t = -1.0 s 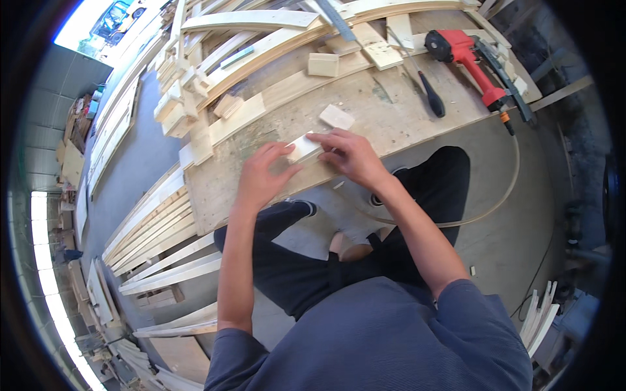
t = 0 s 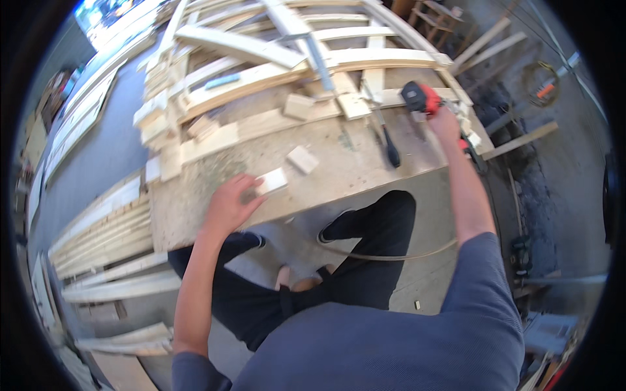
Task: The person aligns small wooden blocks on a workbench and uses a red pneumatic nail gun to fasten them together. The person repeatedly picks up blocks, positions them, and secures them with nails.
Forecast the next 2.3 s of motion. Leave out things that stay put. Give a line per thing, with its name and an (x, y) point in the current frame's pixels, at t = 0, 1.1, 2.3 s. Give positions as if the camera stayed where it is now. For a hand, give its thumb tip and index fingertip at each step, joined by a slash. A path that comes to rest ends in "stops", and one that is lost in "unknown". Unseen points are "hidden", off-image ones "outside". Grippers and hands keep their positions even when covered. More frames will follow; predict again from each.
red pneumatic nail gun: (437, 115) (351, 131) (300, 154)
right hand: (428, 116)/(437, 119) (316, 149)/(332, 142) (283, 162)/(298, 157)

